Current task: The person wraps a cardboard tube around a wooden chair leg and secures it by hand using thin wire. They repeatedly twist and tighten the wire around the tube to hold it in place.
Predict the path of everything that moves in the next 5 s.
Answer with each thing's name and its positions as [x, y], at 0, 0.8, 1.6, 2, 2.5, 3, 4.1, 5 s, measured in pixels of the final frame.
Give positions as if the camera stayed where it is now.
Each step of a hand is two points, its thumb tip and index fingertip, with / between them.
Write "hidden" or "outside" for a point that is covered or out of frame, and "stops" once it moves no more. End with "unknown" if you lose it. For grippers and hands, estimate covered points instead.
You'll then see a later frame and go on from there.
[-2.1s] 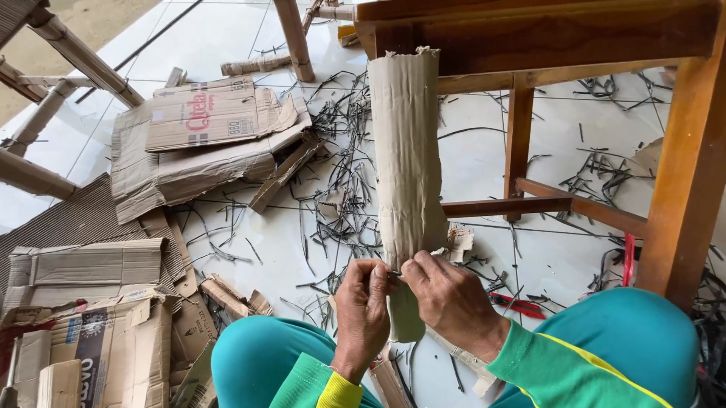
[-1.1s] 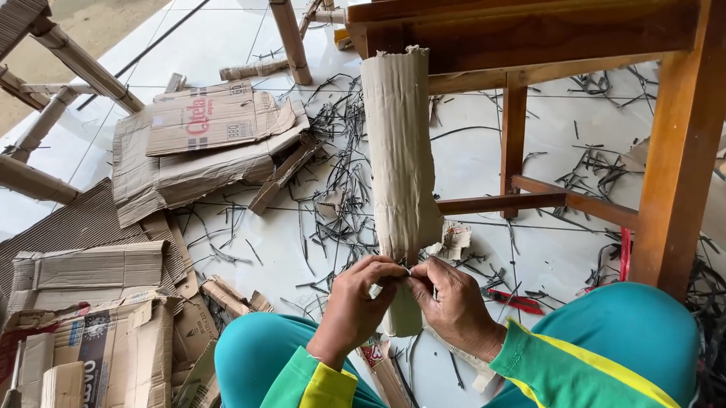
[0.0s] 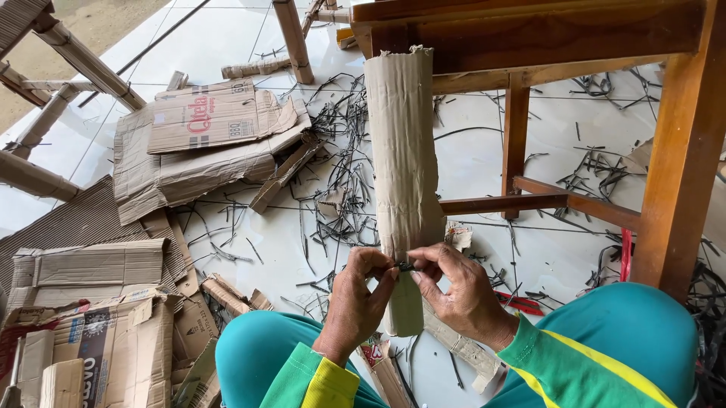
left hand: [393, 271]/[385, 264] [393, 278]/[386, 260] [393, 280]/[379, 253] [395, 275]/[384, 250] [398, 278]/[388, 244] [394, 280]/[382, 244] [396, 279]/[379, 250] [396, 279]/[379, 257]
right hand: [417, 273]/[410, 256] [410, 281]/[399, 275] [410, 273]/[409, 268] [411, 290]/[396, 274] [413, 280]/[403, 276] [404, 274]/[402, 268] [404, 270]/[402, 267] [400, 277]/[396, 271]

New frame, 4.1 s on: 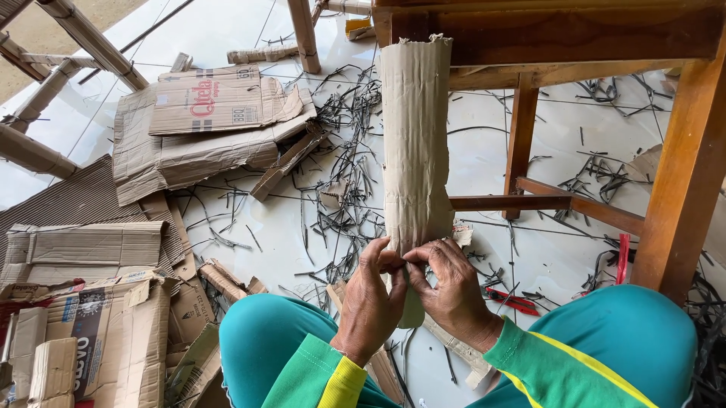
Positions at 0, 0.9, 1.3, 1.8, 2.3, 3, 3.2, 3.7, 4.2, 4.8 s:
left hand: [401, 270]/[386, 240] [401, 271]/[386, 247] [402, 271]/[399, 265] [403, 274]/[399, 276] [409, 272]/[411, 275] [398, 274]/[402, 276] [397, 274]/[398, 275] [403, 273]/[402, 272] [402, 268]/[398, 276] [400, 261]/[390, 233]
right hand: [410, 262]/[408, 259] [407, 268]/[403, 262] [422, 265]/[408, 266] [427, 265]/[410, 266] [423, 265]/[412, 266] [422, 260]/[416, 257] [428, 262]/[422, 257] [416, 273]/[411, 260] [427, 257]/[424, 265] [418, 259]/[406, 245]

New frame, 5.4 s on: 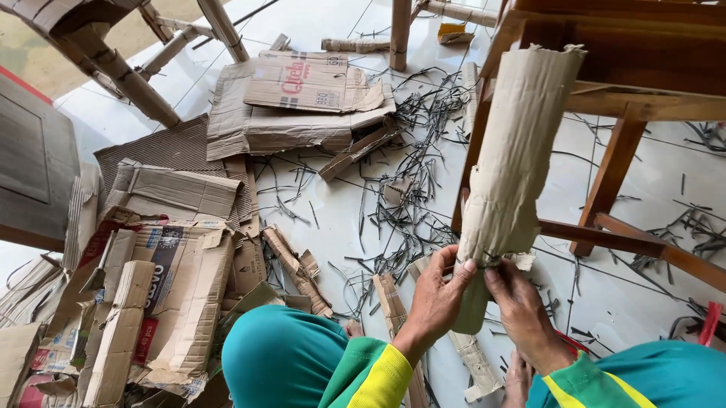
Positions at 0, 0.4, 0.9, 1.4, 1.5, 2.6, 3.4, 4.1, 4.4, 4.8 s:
thin black wire tie: hidden hidden [361, 215] [341, 186] [355, 161] [683, 291] [613, 28] [583, 39] [573, 51] [613, 74]
left hand: [473, 261]/[471, 249] [411, 221]/[419, 230] [363, 235]/[351, 236] [342, 187]/[338, 184] [349, 171]/[345, 163] [483, 174]/[469, 146] [504, 80]/[491, 110] [489, 84]/[498, 108] [492, 91]/[510, 110] [498, 84]/[513, 104]
right hand: [487, 270]/[475, 258] [514, 271]/[490, 265] [546, 319]/[554, 329] [551, 280]/[536, 273] [560, 276]/[548, 267] outside/[722, 234] [552, 128]/[542, 143] [555, 136]/[550, 157] [548, 140]/[536, 162] [554, 150]/[534, 168]

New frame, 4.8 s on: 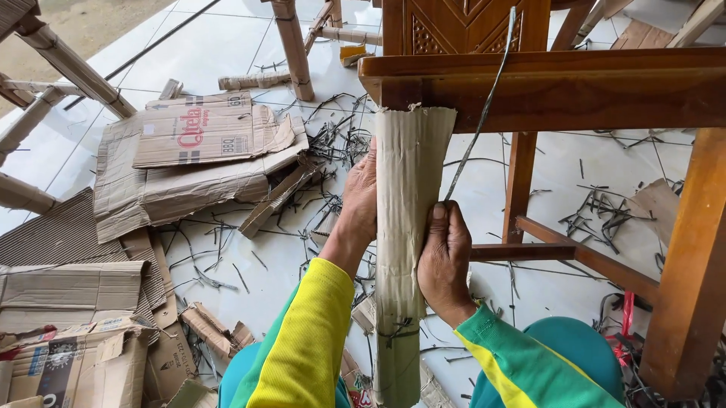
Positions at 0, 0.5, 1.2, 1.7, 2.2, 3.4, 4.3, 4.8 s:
thin black wire tie: [480, 125] [421, 121] [446, 122] [483, 138] [396, 157] [452, 123] hidden hidden
left hand: [377, 142]/[399, 157] [440, 337]/[364, 285] [421, 276]/[360, 217] [426, 190]/[391, 161] [429, 174]/[397, 158] [383, 142]/[414, 158] [383, 152]/[407, 160] [388, 159]/[398, 167]
right hand: [444, 207]/[430, 227] [434, 207]/[429, 226] [435, 208]/[429, 230] [465, 197]/[458, 217] [445, 176]/[440, 146] [421, 172]/[417, 187] [417, 179]/[413, 187] [413, 182]/[411, 191]

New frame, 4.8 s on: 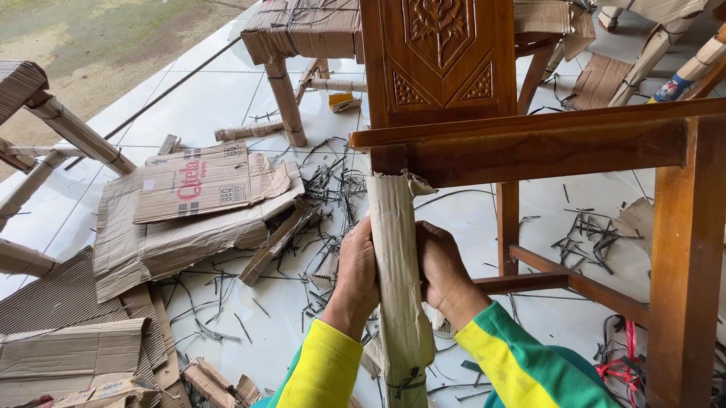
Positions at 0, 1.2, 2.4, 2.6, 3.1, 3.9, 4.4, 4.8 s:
cardboard tube wrap: [399, 289] [399, 291] [400, 310] [412, 312] [425, 308] stops
thin black wire tie: hidden [415, 214] hidden hidden [423, 214] [430, 218] [438, 215] [469, 211]
left hand: [380, 211]/[391, 217] [353, 223]/[339, 202] [412, 223]/[419, 204] [424, 225]/[434, 206] [406, 236]/[416, 208] [408, 217]/[412, 213] [426, 216]/[431, 217] [478, 226]/[475, 217]
right hand: [406, 229]/[405, 238] [426, 216]/[422, 211] [413, 230]/[402, 224] [414, 232]/[407, 243] [410, 221]/[401, 224] [462, 226]/[454, 202] [462, 216]/[457, 201] [430, 235]/[418, 233]

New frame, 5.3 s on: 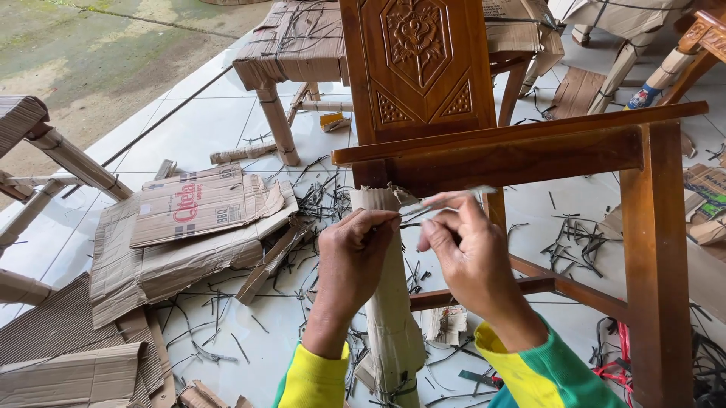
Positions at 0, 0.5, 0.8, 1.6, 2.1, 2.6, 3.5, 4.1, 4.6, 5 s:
thin black wire tie: [413, 216] [407, 224] [386, 218] [402, 224] [389, 228] [389, 230] [392, 229] [396, 225] [380, 219] [378, 222]
left hand: [389, 221]/[398, 219] [394, 224]/[402, 230] [387, 217]/[396, 219] [395, 228]/[399, 224] [380, 220]/[381, 234] [384, 222]/[383, 237] [384, 226]/[386, 238] [376, 219]/[383, 235] [340, 209]/[353, 223] [339, 210]/[353, 219]
right hand: [427, 222]/[422, 208] [438, 202]/[418, 180] [417, 227]/[412, 225] [398, 226]/[394, 209] [398, 226]/[400, 226] [406, 230]/[401, 230] [397, 226]/[397, 228] [431, 204]/[421, 216] [439, 191]/[432, 205] [439, 199]/[429, 215]

